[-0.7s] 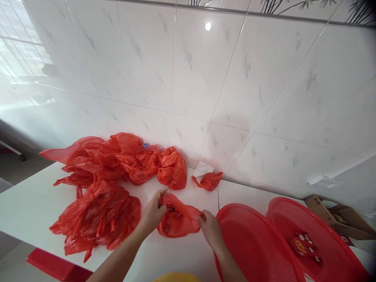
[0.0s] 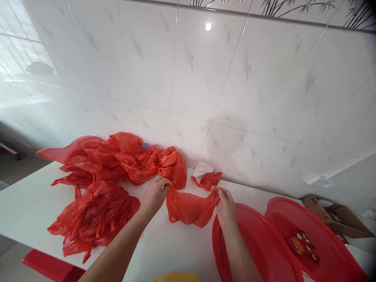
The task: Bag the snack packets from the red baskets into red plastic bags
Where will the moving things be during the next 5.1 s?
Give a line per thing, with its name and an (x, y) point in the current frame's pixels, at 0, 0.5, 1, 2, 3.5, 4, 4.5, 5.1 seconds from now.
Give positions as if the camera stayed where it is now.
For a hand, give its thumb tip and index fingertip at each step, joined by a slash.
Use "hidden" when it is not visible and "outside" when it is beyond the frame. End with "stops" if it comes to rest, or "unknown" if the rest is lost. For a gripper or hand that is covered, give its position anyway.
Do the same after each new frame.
red plastic bag: (191, 208) (192, 207) (194, 212) (195, 212) (189, 225) (189, 219) (186, 218) (185, 220)
handful of snack packets: (183, 211) (192, 207) hidden hidden hidden hidden hidden hidden
left hand: (167, 186)/(171, 187) (187, 190)/(189, 189) (191, 204)/(196, 198) (191, 199)/(190, 199) (185, 217)/(188, 220) (182, 214)/(185, 205) (173, 217)/(175, 207) (172, 223)/(172, 205)
right hand: (220, 189)/(219, 190) (200, 188)/(199, 186) (195, 188)/(192, 198) (201, 197)/(197, 197) (193, 215)/(190, 216) (195, 215)/(193, 210) (195, 202)/(195, 200) (199, 208)/(198, 207)

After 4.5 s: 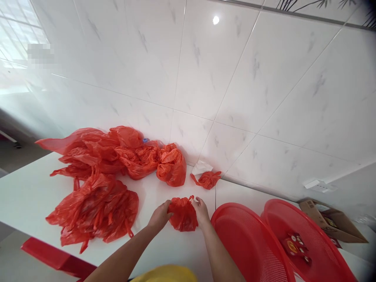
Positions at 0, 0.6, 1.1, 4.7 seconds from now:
right hand: (193, 200)/(193, 198) (196, 206)/(195, 205) (190, 225)/(190, 223) unknown

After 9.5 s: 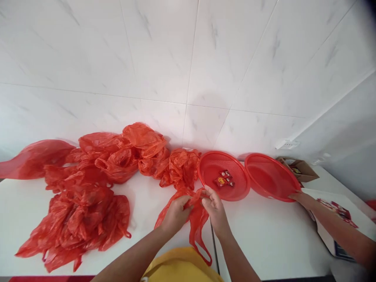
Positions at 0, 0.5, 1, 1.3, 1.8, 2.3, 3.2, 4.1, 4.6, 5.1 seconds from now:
red plastic basket: (223, 175) (223, 175) (223, 175) (223, 175) (223, 175) (225, 177) (242, 216) stops
red plastic bag: (197, 218) (186, 208) (191, 219) (195, 219) (195, 221) (193, 218) (190, 214) (191, 213) (193, 210) (193, 210)
handful of red and yellow snack packets: (222, 180) (222, 180) (222, 180) (222, 180) (222, 180) (222, 180) hidden (211, 220) (184, 204) (184, 204)
small red and white snack packets: (230, 183) (230, 183) (230, 183) (230, 183) (230, 183) (230, 183) (230, 183) (230, 183) (230, 183) (236, 225)
left hand: (193, 207)/(195, 202) (172, 192)/(170, 191) (177, 210)/(180, 214) (182, 210)/(181, 215) (183, 200)/(180, 206) (178, 200)/(177, 199) (176, 196)/(172, 191) (176, 195)/(177, 189) stops
right hand: (204, 200)/(203, 190) (208, 215)/(203, 208) (208, 211)/(206, 202) (199, 212)/(195, 213) unknown

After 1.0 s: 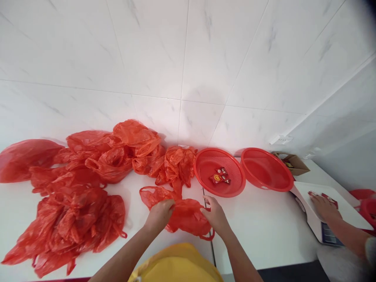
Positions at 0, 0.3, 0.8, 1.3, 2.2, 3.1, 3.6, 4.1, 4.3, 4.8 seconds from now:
red plastic basket: (219, 172) (219, 172) (219, 172) (221, 174) (237, 211) stops
red plastic bag: (187, 216) (191, 216) (191, 219) (188, 216) (185, 212) stops
handful of red and yellow snack packets: (218, 177) (218, 177) (218, 177) (218, 177) hidden (207, 218) (180, 202) stops
small red and white snack packets: (227, 180) (227, 180) (227, 180) (227, 180) (227, 180) (227, 180) (227, 180) (232, 220) (227, 215) (216, 204)
left hand: (173, 208)/(176, 212) (178, 208)/(177, 213) (178, 198)/(175, 204) (173, 198)/(172, 198) (171, 195)/(167, 189) (172, 193)/(172, 187) (172, 196)/(173, 189) (170, 195)/(172, 188) (170, 196)/(172, 189) (167, 196)/(168, 190)
right hand: (204, 208)/(202, 199) (195, 209)/(191, 211) unknown

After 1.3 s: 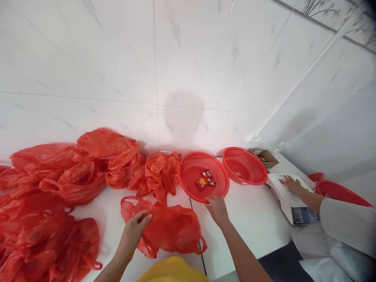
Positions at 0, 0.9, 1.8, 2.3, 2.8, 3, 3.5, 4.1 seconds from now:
red plastic basket: (203, 177) (221, 213) stops
red plastic bag: (172, 229) (168, 225) (169, 224) (171, 220) (171, 219) (172, 220) (169, 222) (167, 222)
handful of red and yellow snack packets: (204, 180) hidden (190, 227) (163, 214) stops
small red and white snack packets: (212, 183) (212, 183) (212, 183) (212, 183) (217, 222) (212, 218) (200, 208) (192, 215)
left hand: (154, 212)/(154, 211) (150, 209)/(147, 203) (151, 207)/(152, 200) (151, 211)/(154, 201) (149, 210)/(152, 201) (149, 210)/(152, 202) (146, 212)/(148, 204) (145, 211)/(148, 203)

